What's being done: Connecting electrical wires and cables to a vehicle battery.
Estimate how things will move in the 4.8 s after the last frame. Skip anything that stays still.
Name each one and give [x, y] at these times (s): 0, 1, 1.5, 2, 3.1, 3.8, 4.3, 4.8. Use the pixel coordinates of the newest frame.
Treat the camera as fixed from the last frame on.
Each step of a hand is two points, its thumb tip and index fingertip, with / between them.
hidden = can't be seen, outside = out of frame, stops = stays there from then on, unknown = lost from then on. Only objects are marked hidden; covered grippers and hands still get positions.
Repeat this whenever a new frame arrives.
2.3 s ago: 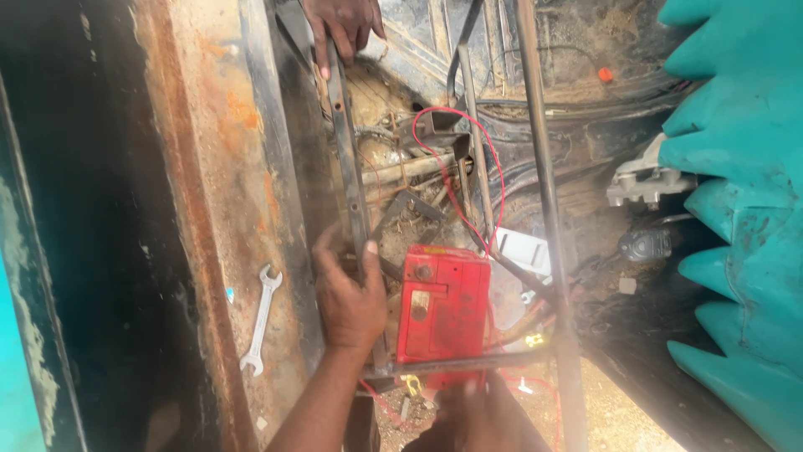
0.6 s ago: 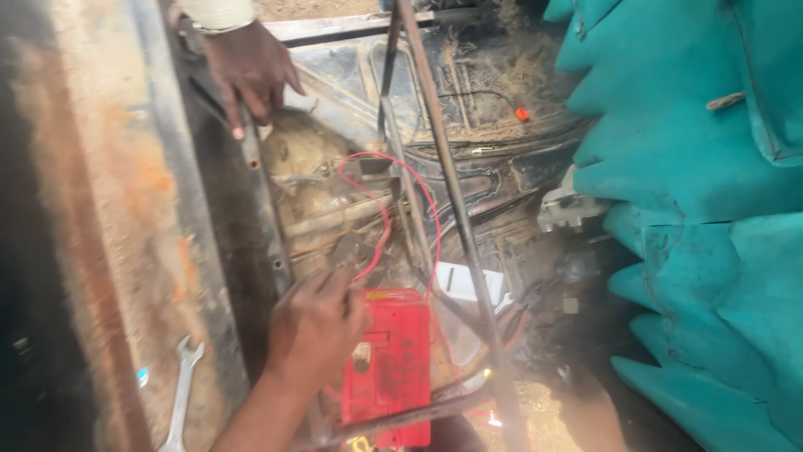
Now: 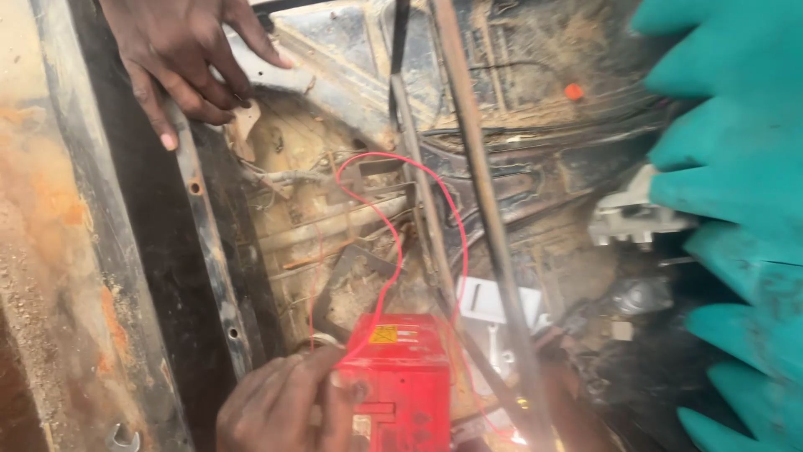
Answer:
red wire with free end: [360, 342] [319, 431] outside outside [440, 419] [330, 444] [481, 442] [470, 360]
left hand: [334, 374]/[329, 353] [321, 446]/[311, 435] outside outside/[328, 432] outside outside outside [374, 447]/[383, 431]

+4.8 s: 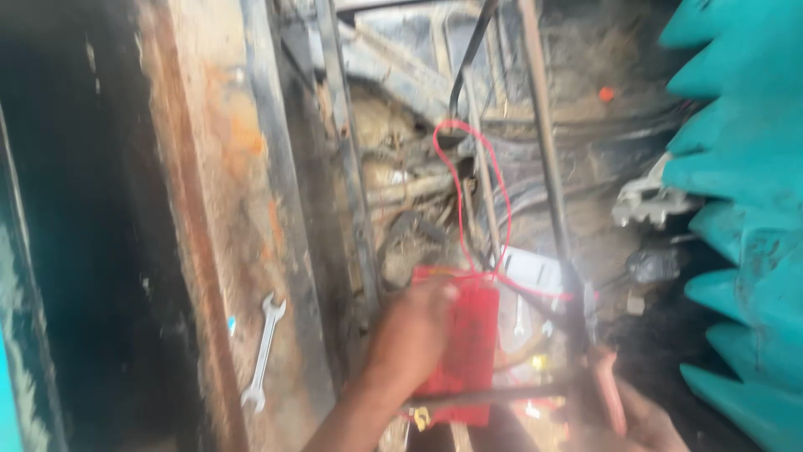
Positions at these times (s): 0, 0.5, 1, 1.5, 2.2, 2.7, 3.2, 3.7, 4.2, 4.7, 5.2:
pliers with red handles: [592, 352] [591, 345] [601, 343] [740, 258] [517, 323] [517, 337] [517, 349] [517, 366] [525, 381] [530, 392] [529, 402]
red wire with free end: [508, 280] [513, 279] [525, 288] [590, 196] [494, 294] [519, 268] [464, 329] [449, 349] [419, 368] [421, 360] [445, 382]
left hand: [455, 299]/[456, 299] [441, 420]/[429, 385] unknown
right hand: [597, 426]/[586, 371] [675, 427]/[669, 392] [697, 422]/[697, 398] [634, 367]/[636, 324] [531, 366]/[523, 328] unknown

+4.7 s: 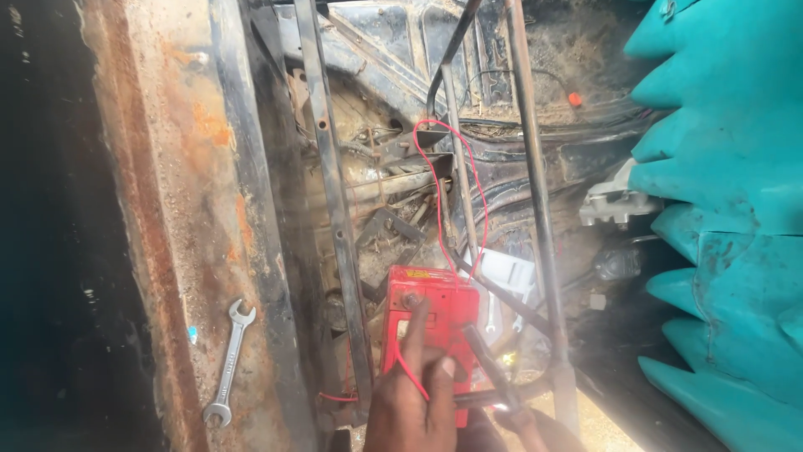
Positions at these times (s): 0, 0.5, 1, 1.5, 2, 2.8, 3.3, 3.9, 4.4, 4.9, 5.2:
pliers with red handles: [504, 392] [505, 402] [518, 393] [531, 384] [543, 374] [560, 319] [530, 294] stops
red wire with free end: [404, 367] [430, 389] [447, 380] [432, 381] [439, 370] [372, 347] [411, 347] [424, 356] [437, 371] [453, 379] [439, 380]
left hand: [438, 366]/[417, 306] [461, 389]/[416, 310] [461, 389]/[465, 365] [513, 409]/[494, 354] [525, 369]/[472, 385] [409, 333]/[409, 318] [433, 349]/[435, 342] [433, 358]/[433, 344] [423, 357]/[419, 348] [438, 372]/[432, 364] [424, 375]/[423, 365]
right hand: [518, 414]/[544, 371] [504, 411]/[486, 382] unknown

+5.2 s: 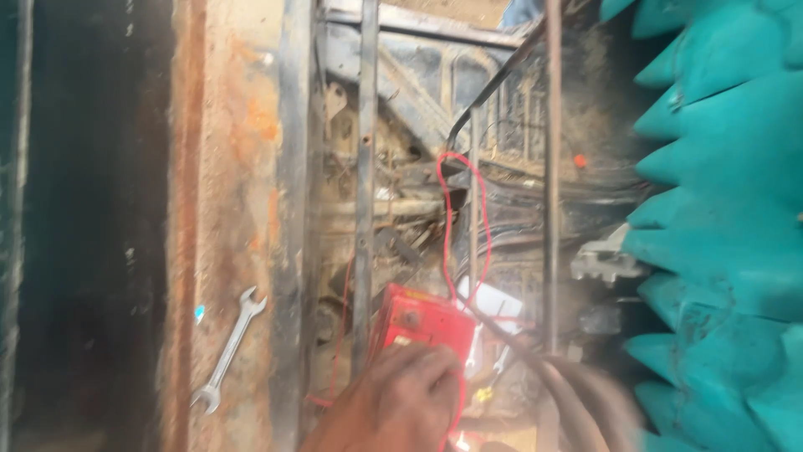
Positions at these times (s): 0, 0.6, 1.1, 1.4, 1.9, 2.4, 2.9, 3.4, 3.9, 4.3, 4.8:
red wire with free end: [460, 402] [460, 410] [502, 436] [487, 416] [495, 435] [493, 433] [496, 432] [503, 439] [511, 451] [488, 439] [491, 434]
left hand: [447, 395]/[446, 385] [446, 413]/[446, 394] outside/[481, 431] [470, 425]/[474, 416] [474, 446]/[474, 433] [471, 447]/[478, 439] [478, 440]/[482, 423] outside/[487, 445] outside outside outside
right hand: [498, 418]/[503, 401] [549, 408]/[557, 396] [534, 448]/[532, 419] outside/[542, 430] outside/[526, 438] outside/[546, 450] outside outside outside outside outside/[545, 439]

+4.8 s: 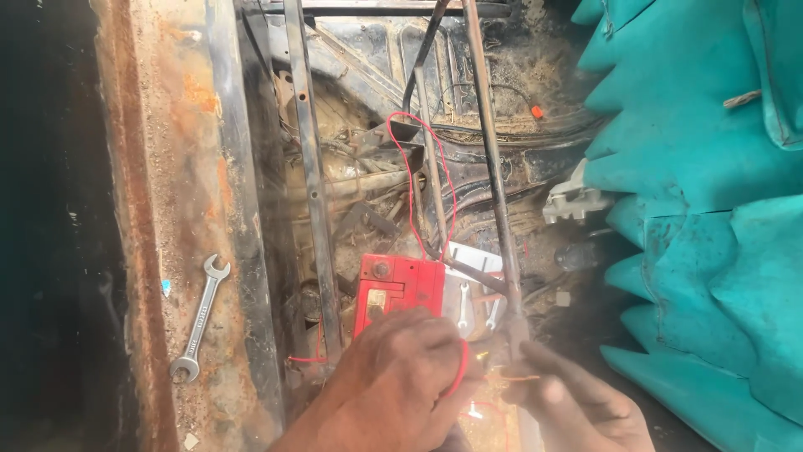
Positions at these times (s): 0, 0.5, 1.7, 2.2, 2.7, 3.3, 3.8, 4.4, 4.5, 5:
red wire with free end: [462, 364] [459, 347] [459, 347] [465, 354] [472, 361] [463, 352] [462, 348] [460, 334] stops
left hand: [472, 381]/[447, 369] [468, 369]/[460, 349] [467, 376]/[463, 351] [470, 357]/[482, 348] [466, 399]/[478, 362] [488, 384]/[501, 364] [488, 387]/[488, 365] [486, 377]/[478, 364] [483, 376]/[472, 361] [492, 389]/[494, 374]
right hand: [541, 389]/[526, 371] [520, 398]/[523, 366] [518, 410]/[514, 383] unknown

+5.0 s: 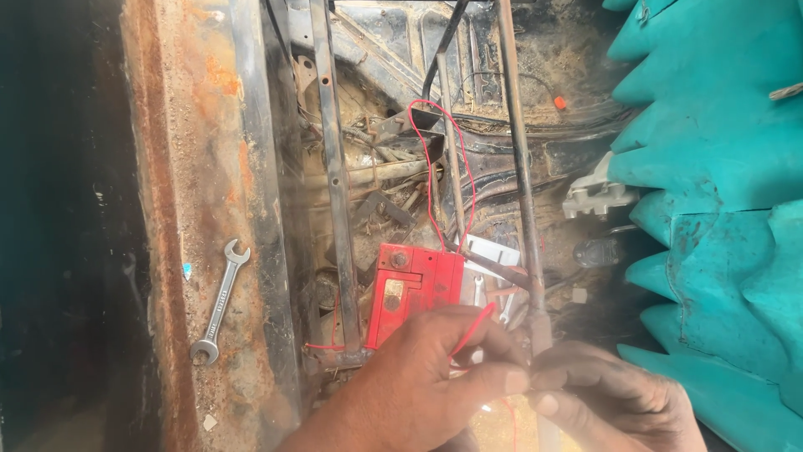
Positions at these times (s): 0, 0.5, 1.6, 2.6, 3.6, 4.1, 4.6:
red wire with free end: [474, 326] [478, 335] [460, 343] [449, 322] [408, 311] [334, 334] [338, 321]
left hand: [513, 385]/[514, 369] [502, 382]/[499, 371] [511, 401]/[516, 396] [500, 375]/[511, 363] [448, 325]/[455, 302] [371, 332]/[375, 312] unknown
right hand: [543, 407]/[540, 389] [553, 419]/[542, 378] [555, 434]/[546, 393] [520, 387]/[524, 377] [580, 370]/[602, 328] [495, 361]/[493, 348] [520, 334]/[526, 319]

